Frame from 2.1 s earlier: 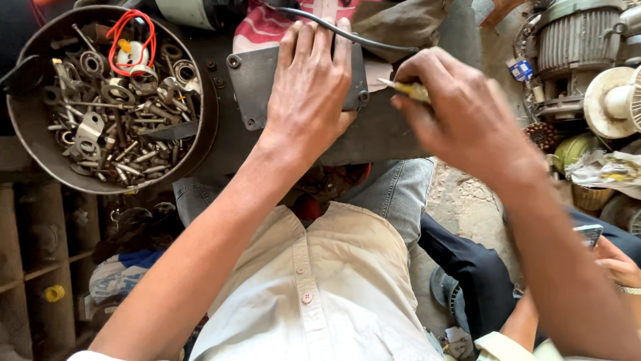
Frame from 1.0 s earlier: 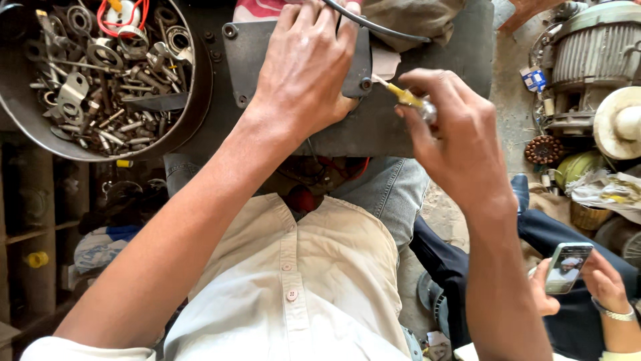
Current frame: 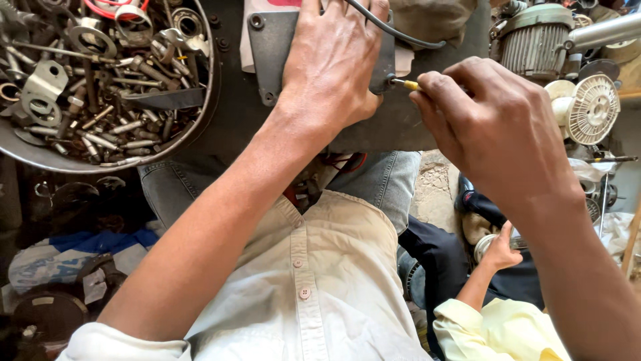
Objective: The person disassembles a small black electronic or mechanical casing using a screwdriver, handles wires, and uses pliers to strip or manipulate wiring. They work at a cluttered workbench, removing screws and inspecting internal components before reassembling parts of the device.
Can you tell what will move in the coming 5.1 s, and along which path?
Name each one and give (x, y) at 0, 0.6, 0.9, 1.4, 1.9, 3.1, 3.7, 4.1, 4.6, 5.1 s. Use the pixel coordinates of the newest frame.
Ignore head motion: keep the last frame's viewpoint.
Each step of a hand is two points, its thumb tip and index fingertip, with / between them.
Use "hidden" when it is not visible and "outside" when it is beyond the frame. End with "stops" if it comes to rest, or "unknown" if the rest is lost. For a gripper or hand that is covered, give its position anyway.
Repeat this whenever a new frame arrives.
yellow tester screwdriver with red cap: (412, 85) (396, 83) (410, 83) (447, 98) (469, 91) (453, 86) (459, 93) (449, 63) (471, 111) (430, 136)
black rectangular casing with cable: (320, 54) (323, 59) (322, 60) (326, 58) (320, 67) (336, 66) stops
small black rubber foot with screw: (222, 44) (222, 44) (222, 44) (222, 44) (222, 44) hidden hidden (248, 72) (357, 116) (372, 114)
left hand: (364, 91)/outside (358, 88)/outside (358, 77)/outside (364, 96)/outside (368, 91)/outside (210, 23)/(214, 24) (236, 56)/(229, 41) (252, 85)/(238, 64) (356, 131)/(349, 102) (378, 130)/(371, 106)
right hand: (416, 98)/(426, 85) (428, 112)/(416, 86) (402, 89)/(413, 79) (439, 103)/(459, 89) (450, 88)/(464, 76) (415, 85)/(428, 71) (435, 92)/(443, 83) (430, 64)/(444, 63) (442, 115)/(458, 98) (431, 145)/(449, 123)

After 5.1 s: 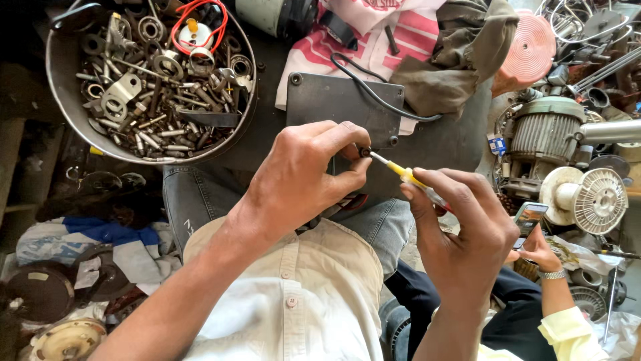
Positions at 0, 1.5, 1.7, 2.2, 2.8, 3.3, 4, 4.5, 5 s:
yellow tester screwdriver with red cap: (408, 176) (506, 113) (462, 140) (440, 154) (440, 112) (429, 120) (414, 98) (414, 83) (452, 97)
small black rubber foot with screw: (365, 151) (417, 86) (413, 109) (394, 125) hidden hidden hidden (384, 79) (398, 86)
left hand: (367, 164)/(363, 144) (411, 98)/(426, 76) (406, 123)/(419, 95) (385, 137)/(398, 97) (360, 109)/(365, 79) (350, 116)/(362, 89) (373, 84)/(380, 67) (394, 98)/(403, 74) (392, 93)/(402, 77)
right hand: (408, 185)/(423, 168) (453, 106)/(462, 105) (429, 112)/(423, 101) (399, 129)/(399, 118) (418, 100)/(416, 90) (426, 105)/(411, 94) (414, 107)/(412, 88) (411, 96)/(415, 88) (448, 108)/(465, 95)

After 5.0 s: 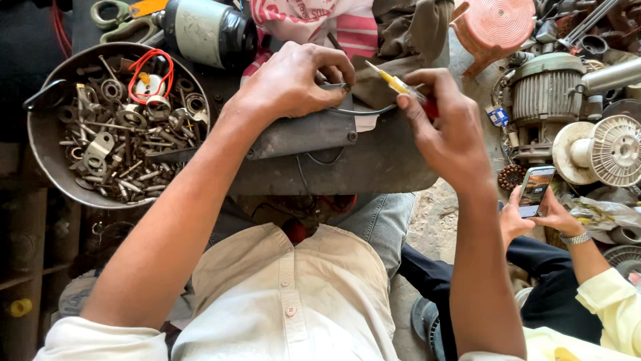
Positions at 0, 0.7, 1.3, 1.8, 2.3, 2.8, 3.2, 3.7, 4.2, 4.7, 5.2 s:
yellow tester screwdriver with red cap: (400, 86) (381, 85) (373, 81) (368, 69) (366, 68) (369, 73) (368, 73) (365, 73) (359, 67) (361, 67) (364, 72)
left hand: (341, 96)/(349, 77) (341, 96)/(349, 81) (340, 97)/(350, 79) (341, 98)/(347, 76) (341, 98)/(346, 77) (342, 100)/(348, 79) (341, 100)/(347, 79) (342, 99)/(346, 78) (341, 96)/(346, 75) (347, 106)/(344, 68) (351, 112)/(342, 76)
right hand: (398, 98)/(412, 82) (390, 92)/(395, 76) (379, 88)/(384, 70) (363, 69)/(372, 24) (371, 73)/(376, 18) (384, 74)/(378, 32) (370, 71)/(374, 32) (368, 71)/(379, 29) (375, 74)/(370, 17) (375, 72)/(370, 23) (371, 78)/(377, 56)

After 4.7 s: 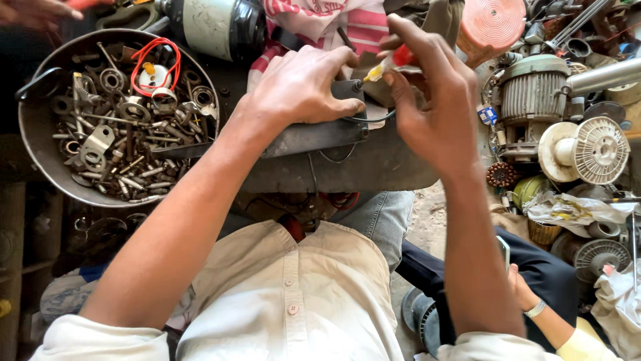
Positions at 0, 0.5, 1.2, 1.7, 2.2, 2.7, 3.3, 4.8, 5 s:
yellow tester screwdriver with red cap: (380, 70) (380, 74) (371, 79) (375, 79) (377, 76) (372, 83) (381, 85) (387, 88) (385, 89)
left hand: (357, 108)/(353, 68) (360, 113)/(350, 76) (360, 97)/(357, 81) (364, 99)/(346, 89) (369, 115)/(356, 81) (370, 115)/(353, 82) (374, 112)/(359, 81) (374, 109)/(365, 73) (371, 103)/(363, 73)
right hand: (392, 75)/(393, 25) (386, 80)/(394, 58) (381, 93)/(368, 69) (386, 92)/(376, 69) (389, 95)/(365, 77) (378, 85)/(399, 75) (387, 94)/(378, 76) (383, 98)/(387, 69) (391, 87)/(385, 72)

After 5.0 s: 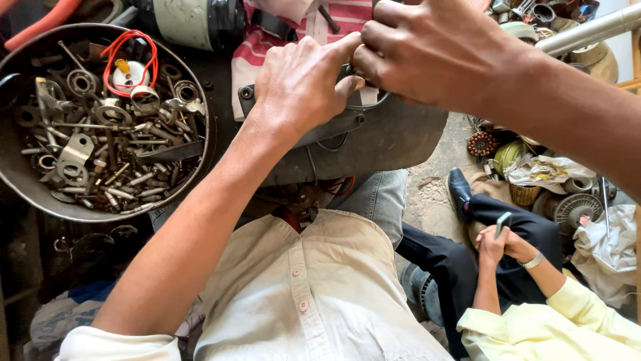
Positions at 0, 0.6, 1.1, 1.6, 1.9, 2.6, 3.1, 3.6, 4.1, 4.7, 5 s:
black rectangular casing with cable: (302, 108) (304, 109) (302, 108) (304, 110) (300, 111) (301, 114) (300, 114) (302, 114) (300, 118) (296, 119) (295, 120)
left hand: (360, 82)/(348, 51) (359, 84)/(351, 54) (348, 78)/(353, 59) (351, 82)/(353, 51) (346, 82)/(351, 56) (347, 83)/(350, 53) (343, 82)/(346, 58) (352, 84)/(338, 68) (345, 85)/(331, 81) (345, 84)/(337, 75) (343, 83)/(335, 74)
right hand: (381, 63)/(373, 46) (384, 79)/(378, 43) (371, 69)/(378, 61) (398, 76)/(373, 61) (385, 90)/(373, 67) (394, 73)/(375, 61) (367, 72)/(372, 70) (390, 84)/(366, 68) (384, 92)/(358, 67) (347, 65)/(349, 63) (355, 73)/(354, 56)

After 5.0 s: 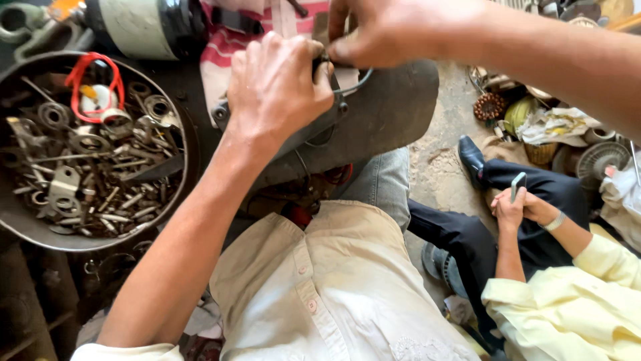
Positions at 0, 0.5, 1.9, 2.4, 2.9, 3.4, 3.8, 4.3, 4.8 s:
yellow tester screwdriver with red cap: hidden hidden (401, 97) (437, 152) (390, 159) (365, 173) (367, 177) (349, 186) (328, 192)
black rectangular casing with cable: (280, 112) (286, 109) (296, 117) stops
small black rubber foot with screw: (184, 98) (184, 98) hidden hidden (259, 134) (323, 199) (327, 202) (313, 210) (295, 217)
left hand: (324, 67)/(315, 58) (326, 65)/(312, 65) (163, 141)/(159, 130) (192, 94)/(194, 92) (268, 141)/(261, 121) (330, 220)/(307, 172) (332, 223)/(307, 177) (309, 230)/(291, 190) (280, 235)/(266, 203)
right hand: (335, 54)/(332, 36) (360, 65)/(348, 52) (381, 88)/(391, 77) (419, 141)/(428, 130) (369, 159)/(370, 142) (347, 190)/(347, 171) (350, 194)/(353, 176) (334, 200)/(334, 186) (312, 210)/(309, 193)

